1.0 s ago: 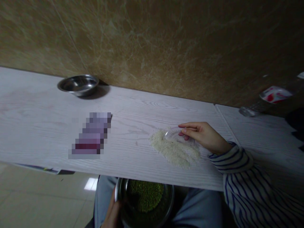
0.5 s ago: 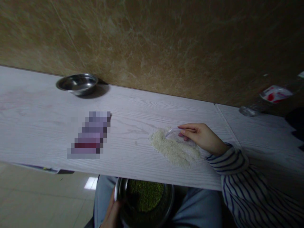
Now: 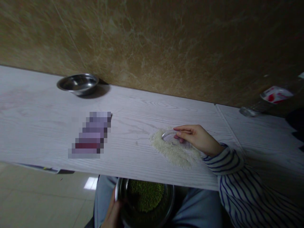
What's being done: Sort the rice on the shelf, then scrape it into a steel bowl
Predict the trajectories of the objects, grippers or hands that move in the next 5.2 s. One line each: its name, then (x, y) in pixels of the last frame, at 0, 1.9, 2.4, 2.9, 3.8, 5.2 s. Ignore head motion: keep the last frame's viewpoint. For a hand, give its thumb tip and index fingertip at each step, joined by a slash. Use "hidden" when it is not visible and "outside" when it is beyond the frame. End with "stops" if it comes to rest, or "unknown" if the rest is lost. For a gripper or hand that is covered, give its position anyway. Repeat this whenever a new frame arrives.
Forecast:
steel bowl of green mung beans: (145, 201) (143, 201) (144, 202) (143, 202) (142, 203) (139, 203)
clear plastic protractor scraper: (172, 137) (165, 144) (164, 146) (164, 148) (161, 152) (161, 146)
left hand: (130, 204)/(128, 190) (120, 194)/(122, 177) (120, 194)/(121, 177) unknown
right hand: (175, 134)/(171, 130) (167, 139)/(160, 135) (167, 141)/(160, 138) (167, 143)/(160, 139) (165, 146)/(158, 142) (167, 143)/(161, 138)

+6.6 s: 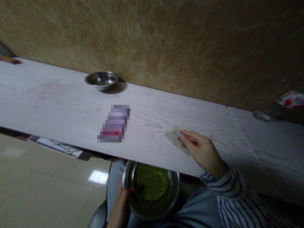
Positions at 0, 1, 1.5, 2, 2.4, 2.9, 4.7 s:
steel bowl of green mung beans: (152, 188) (148, 187) (147, 188) (148, 191) (156, 195) hidden (156, 188)
clear plastic protractor scraper: (177, 139) (170, 143) (160, 149) (161, 166) (207, 164) (202, 142) (182, 139)
left hand: (131, 181)/(131, 167) (126, 183)/(127, 167) (126, 187)/(126, 168) (126, 195)/(125, 172) (135, 193)/(134, 172) unknown
right hand: (181, 137)/(175, 132) (175, 139)/(170, 134) (164, 148)/(159, 141) (168, 165)/(161, 159) (209, 164)/(202, 155) (204, 139)/(200, 134) (185, 138)/(179, 133)

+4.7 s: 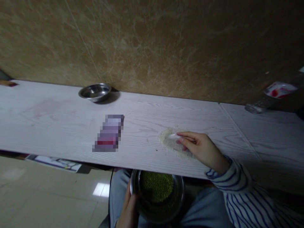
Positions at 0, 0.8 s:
clear plastic protractor scraper: (176, 141) (168, 153)
right hand: (178, 139)/(173, 135) (173, 150)/(168, 145)

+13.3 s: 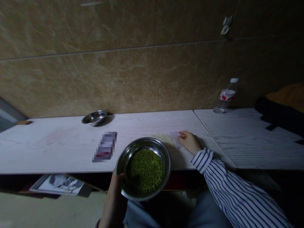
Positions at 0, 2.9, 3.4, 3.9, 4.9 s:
steel bowl of green mung beans: (143, 168) (184, 124) (189, 116) (189, 114) (191, 114)
right hand: (178, 137)/(176, 134) (202, 121)/(200, 124) (203, 114)/(199, 115) (203, 113)/(199, 114) (211, 112)/(208, 115)

